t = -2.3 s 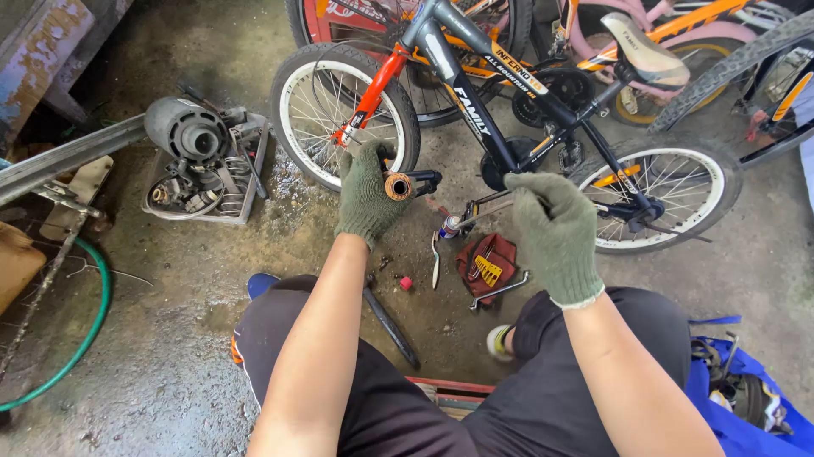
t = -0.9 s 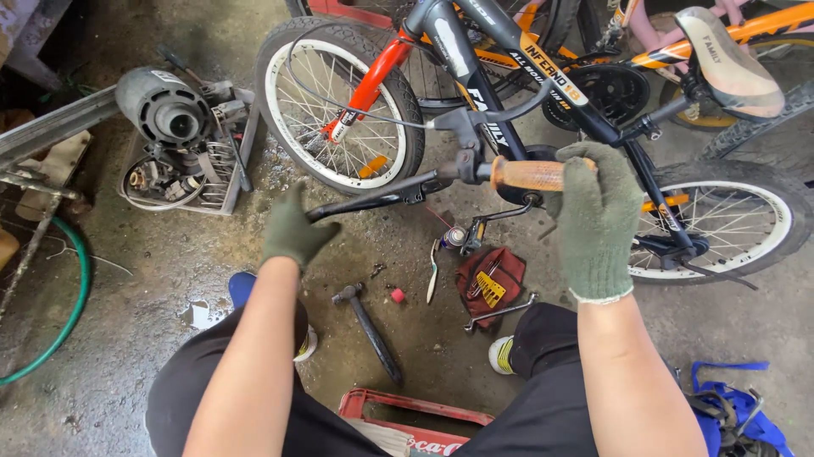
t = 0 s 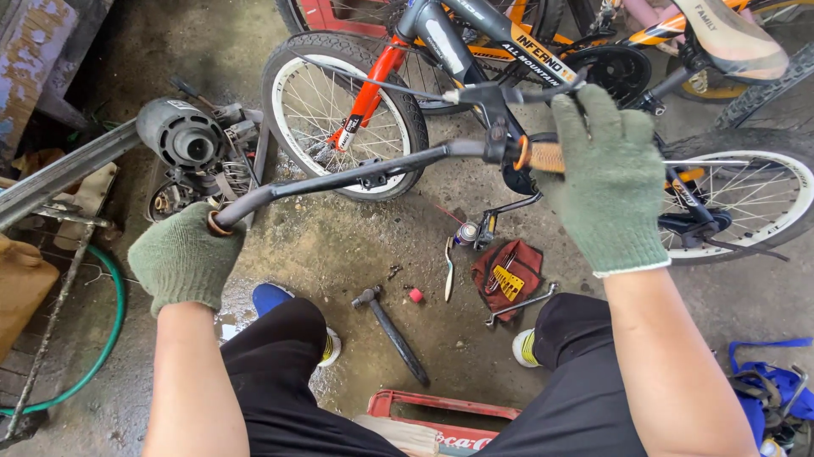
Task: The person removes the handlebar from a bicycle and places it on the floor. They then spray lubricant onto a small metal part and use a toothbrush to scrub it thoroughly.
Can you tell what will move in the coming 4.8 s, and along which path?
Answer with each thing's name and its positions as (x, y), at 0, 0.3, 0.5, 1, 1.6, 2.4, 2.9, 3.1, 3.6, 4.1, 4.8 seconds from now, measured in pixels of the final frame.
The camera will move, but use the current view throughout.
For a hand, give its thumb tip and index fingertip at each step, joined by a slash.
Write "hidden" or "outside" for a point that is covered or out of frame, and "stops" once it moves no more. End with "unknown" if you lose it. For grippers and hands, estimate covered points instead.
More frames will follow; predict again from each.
black handlebar with orange grips: (371, 174) (370, 177) (371, 176) (376, 172) (379, 176) (372, 165) (377, 168) (375, 163) (395, 180) (428, 178) (396, 67)
long silver hex key: (693, 163) (641, 162) (639, 179) (662, 180) (667, 176) (665, 170) (666, 165) (677, 158) (690, 148) (679, 200) hidden
left hand: (232, 211)/(208, 229) (237, 212)/(213, 230) (243, 211)/(217, 220) (247, 208)/(224, 220) (253, 211)/(229, 223) (239, 206)/(214, 226) (251, 208)/(226, 221) (243, 207)/(220, 222) (293, 234)/(271, 253) (360, 278)/(348, 288) (399, 220)/(376, 218)
right hand: (549, 165)/(563, 99) (540, 172)/(527, 111) (541, 184)/(537, 121) (536, 167)/(554, 150) (540, 173)/(566, 157) (545, 173)/(562, 140) (538, 164)/(559, 146) (544, 166)/(566, 144) (566, 167)/(576, 114) (576, 127)/(607, 74) (466, 181)/(478, 143)

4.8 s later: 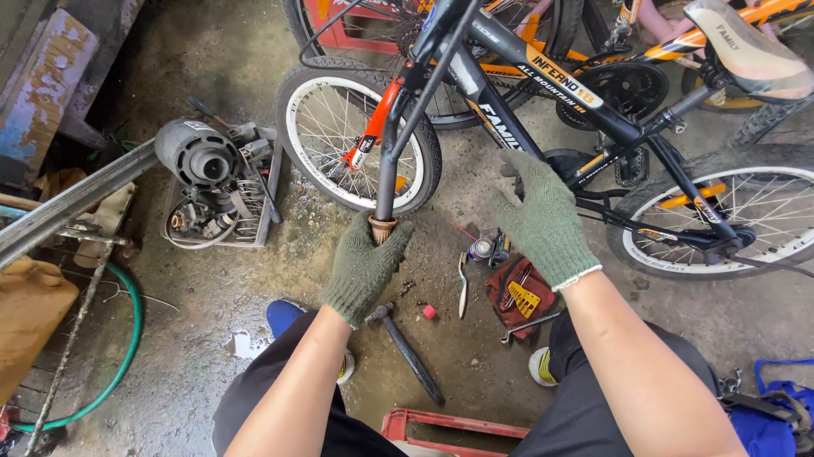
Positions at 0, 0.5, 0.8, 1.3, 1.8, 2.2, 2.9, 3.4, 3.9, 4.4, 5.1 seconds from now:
black handlebar with orange grips: (420, 83) (398, 73) (393, 77) (348, 70) (344, 52) (346, 54) (363, 38) (357, 49) (363, 53) (369, 47) (369, 54)
left hand: (424, 233)/(400, 231) (400, 221)/(387, 217) (393, 216)/(384, 216) (368, 200)/(353, 216) (342, 152)/(336, 166) (342, 160)/(337, 178) (339, 140)/(341, 156) (346, 136)/(360, 132) (358, 134)/(373, 146) (347, 123)/(371, 138) (336, 125)/(365, 136)
right hand: (491, 193)/(503, 155) (482, 199)/(487, 165) (500, 196)/(496, 165) (523, 194)/(510, 143) (526, 202)/(512, 148) (522, 209)/(510, 163) (510, 222)/(493, 177) (500, 231)/(492, 186) (500, 230)/(494, 185) (500, 230)/(490, 184) (493, 230)/(489, 189)

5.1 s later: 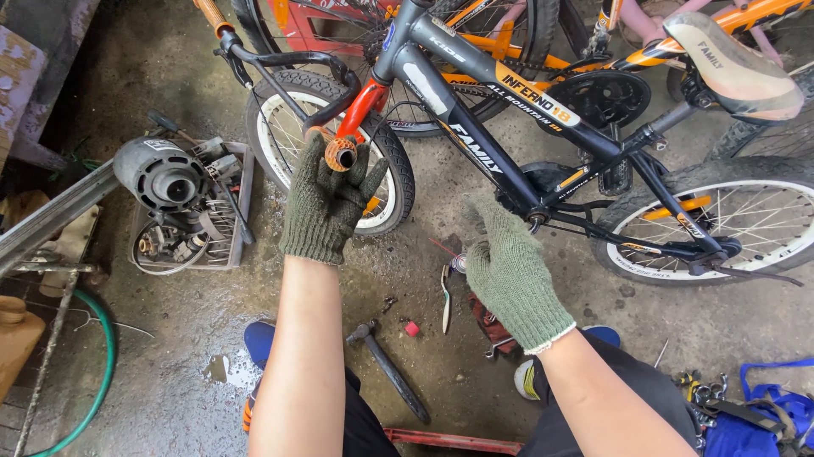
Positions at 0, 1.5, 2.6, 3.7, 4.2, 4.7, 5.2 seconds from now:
black handlebar with orange grips: (328, 66) (259, 134) (259, 134) (259, 134) (259, 134) (232, 115) (200, 73)
left hand: (306, 135)/(338, 144) (322, 143)/(343, 144) (466, 288)/(465, 280) (305, 149)/(318, 147) (288, 142)/(302, 142) (279, 121)/(281, 114) (253, 87)/(257, 75)
right hand: (476, 243)/(470, 199) (472, 244)/(469, 197) (485, 225)/(469, 205) (421, 217)/(404, 205) (412, 233)/(396, 216) (400, 255)/(386, 238) (395, 252)/(381, 235)

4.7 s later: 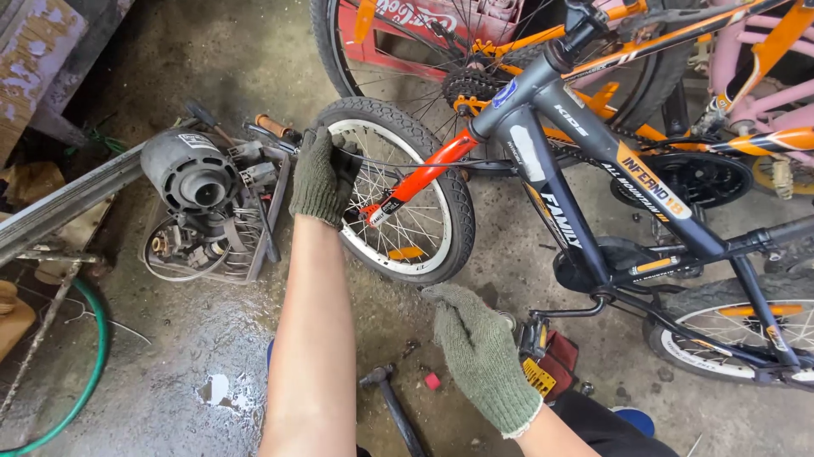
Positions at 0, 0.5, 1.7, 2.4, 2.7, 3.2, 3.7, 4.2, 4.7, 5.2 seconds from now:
black handlebar with orange grips: (295, 142) (303, 126) (370, 122) (366, 77) (375, 59) (424, 39) (426, 66) (416, 75) outside (371, 18)
left hand: (321, 130)/(324, 122) (310, 99)/(314, 83) (311, 92)/(314, 95) (367, 45)/(360, 48) (367, 28)/(357, 29) (393, 53)/(369, 57) (400, 162)/(405, 170) (397, 170)/(348, 131) (324, 128)/(309, 87) (300, 125)/(224, 43)
right hand: (446, 317)/(431, 293) (442, 316)/(429, 292) (445, 168)/(437, 163) (407, 257)/(406, 245) (395, 274)/(401, 264) (421, 275)/(418, 263) (435, 210)/(445, 172) (422, 54)/(430, 39) (536, 10)/outside (492, 75)/outside

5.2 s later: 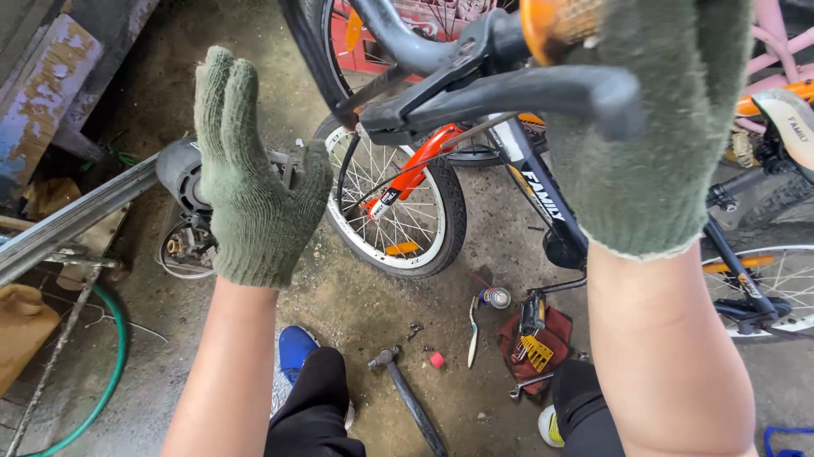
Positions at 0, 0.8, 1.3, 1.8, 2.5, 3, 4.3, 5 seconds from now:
black handlebar with orange grips: (369, 51) (375, 230) (378, 213) (373, 205) (407, 308) stops
long silver hex key: hidden hidden hidden (530, 320) (534, 398) (512, 386) (479, 365) (469, 366)
left hand: (306, 139)/(242, 72) (385, 242)/(388, 210) (391, 217)/(394, 180) (374, 237)/(375, 205) (550, 447)/(529, 380) (510, 432)/(508, 412) (475, 410)/(473, 387) (453, 409)/(448, 375)
right hand: (470, 86)/outside (424, 175)/(424, 173) (472, 186)/(484, 161) (559, 294)/(556, 255) (564, 344)/(561, 311) (525, 336)/(527, 324) (493, 396)/(470, 401) (464, 395)/(458, 373)

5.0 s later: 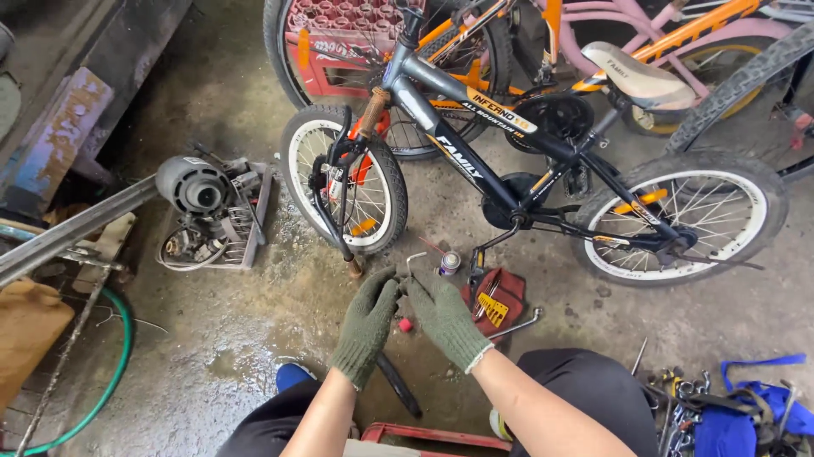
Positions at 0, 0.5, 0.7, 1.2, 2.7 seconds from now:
long silver hex key: (411, 267) (390, 275) (437, 259) (483, 293) (480, 326)
left hand: (391, 284)/(392, 270) (378, 274)/(377, 260) (370, 266)/(363, 248) (377, 266)/(375, 253) (373, 283)/(363, 264)
right hand: (404, 283)/(403, 274) (400, 289)/(390, 284) (431, 282)/(423, 268) (495, 281)/(490, 287) (432, 323)/(432, 329)

